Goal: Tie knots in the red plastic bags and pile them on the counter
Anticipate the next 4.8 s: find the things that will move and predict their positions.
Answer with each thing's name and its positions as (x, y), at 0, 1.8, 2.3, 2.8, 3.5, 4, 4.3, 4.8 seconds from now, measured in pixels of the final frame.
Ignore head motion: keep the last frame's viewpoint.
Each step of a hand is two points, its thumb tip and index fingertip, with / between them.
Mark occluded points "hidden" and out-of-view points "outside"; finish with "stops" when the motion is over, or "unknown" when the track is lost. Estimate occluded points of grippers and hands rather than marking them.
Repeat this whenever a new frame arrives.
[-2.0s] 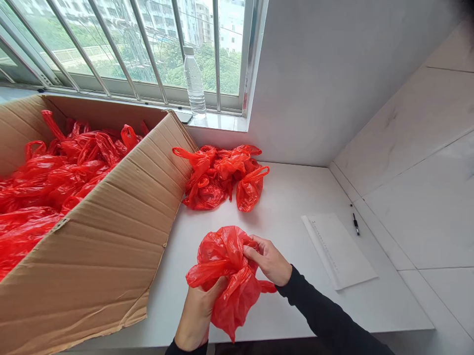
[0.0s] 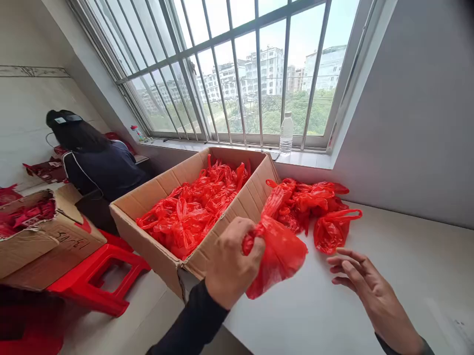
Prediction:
red plastic bag: (291, 217) (284, 217) (306, 285) (314, 302) (309, 294) (303, 284) (303, 285) (304, 288)
right hand: (344, 264)/(335, 251) (292, 206)/(293, 197) (308, 319)/(299, 300) (326, 280)/(317, 269) (323, 281)/(317, 270) (331, 307)/(338, 335) (335, 302)/(335, 320) (338, 289)/(326, 300)

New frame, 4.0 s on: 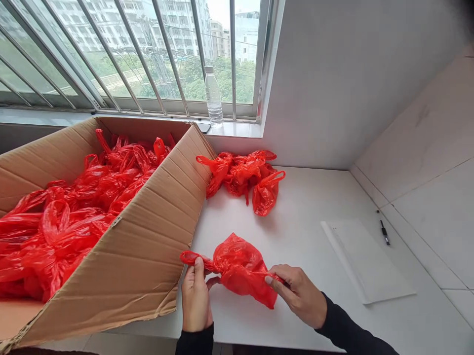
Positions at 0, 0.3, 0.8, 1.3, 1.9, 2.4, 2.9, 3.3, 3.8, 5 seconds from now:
red plastic bag: (241, 268) (241, 270) (243, 272) (246, 284) (239, 274) (246, 268) (247, 271) (251, 269) (253, 274) (253, 263)
left hand: (204, 257)/(211, 262) (205, 259)/(213, 258) (204, 257)/(213, 251) (233, 267)/(222, 249) (222, 256)/(224, 249) (240, 276)/(226, 250) (234, 266)/(229, 250) (248, 271)/(227, 247) (247, 268)/(237, 257) (255, 272)/(244, 254)
right hand: (267, 277)/(275, 298) (268, 274)/(271, 289) (270, 260)/(262, 273) (248, 260)/(246, 261) (250, 262)/(242, 263) (259, 250)/(253, 259) (258, 253)/(253, 264) (265, 269)/(257, 269) (259, 272)/(252, 267) (263, 268)/(254, 259)

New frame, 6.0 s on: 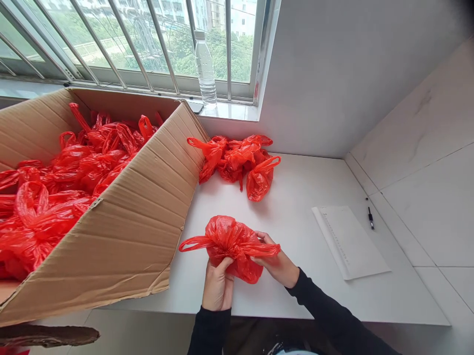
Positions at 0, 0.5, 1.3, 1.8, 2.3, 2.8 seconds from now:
red plastic bag: (235, 248) (233, 255) (238, 268) (239, 267) (242, 258) (243, 258)
left hand: (236, 255)/(225, 238) (231, 251)/(225, 240) (233, 248)/(236, 242) (236, 250)/(236, 244) (242, 259)/(236, 244) (245, 260)/(237, 242)
right hand: (251, 257)/(249, 235) (266, 229)/(249, 230) (245, 245)/(243, 248) (245, 258)/(242, 255) (252, 240)/(246, 242) (251, 248)/(246, 236)

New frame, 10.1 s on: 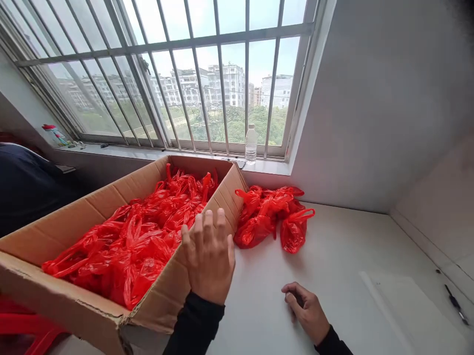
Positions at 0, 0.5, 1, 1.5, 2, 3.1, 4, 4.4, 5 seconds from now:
red plastic bag: (253, 231) (253, 231) (253, 231) (254, 230) (256, 225) (271, 278) (287, 329) (289, 326) outside
red plastic bag: (250, 202) (250, 202) (250, 202) (250, 202) (250, 202) (280, 246) (279, 262) stops
left hand: (230, 239)/(225, 215) (206, 208)/(200, 198) (261, 221)/(258, 208) (256, 223)/(250, 210) (252, 209)/(246, 202) (249, 277)/(248, 282) (258, 324)/outside (247, 342)/(258, 343) (276, 326)/(274, 316)
right hand: (287, 294)/(284, 298) (288, 290)/(284, 294) (287, 289)/(283, 291) (295, 266)/(292, 257) (298, 238)/(297, 228) (295, 273)/(284, 269) (318, 337)/(312, 313) (307, 339)/(301, 337) (296, 327)/(287, 311)

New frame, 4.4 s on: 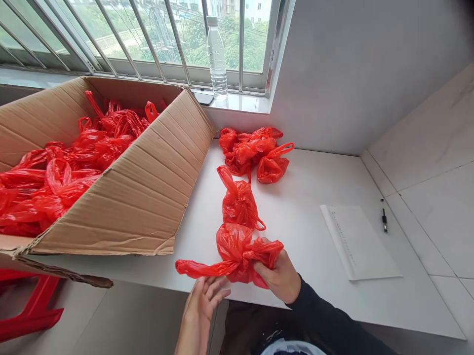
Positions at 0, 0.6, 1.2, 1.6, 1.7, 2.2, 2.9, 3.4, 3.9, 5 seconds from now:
red plastic bag: (243, 254) (237, 278) (239, 279) (239, 274) (239, 273) (240, 271) (237, 271) (241, 266) (241, 272) (241, 268)
left hand: (201, 274)/(213, 270) (227, 259)/(229, 250) (232, 263)/(232, 255) (239, 262)/(237, 244) (238, 261)/(236, 243) (237, 259)/(234, 244) (229, 259)/(228, 245) (236, 257)/(238, 242) (235, 257)/(233, 240) (239, 262)/(240, 250)
right hand: (254, 262)/(249, 263) (245, 257)/(240, 245) (240, 250)/(245, 258) (242, 245)/(237, 245) (241, 244)/(238, 246) (240, 244)/(239, 248) (243, 258)/(237, 242) (241, 247)/(237, 244) (240, 243)/(245, 252) (246, 248)/(243, 255)

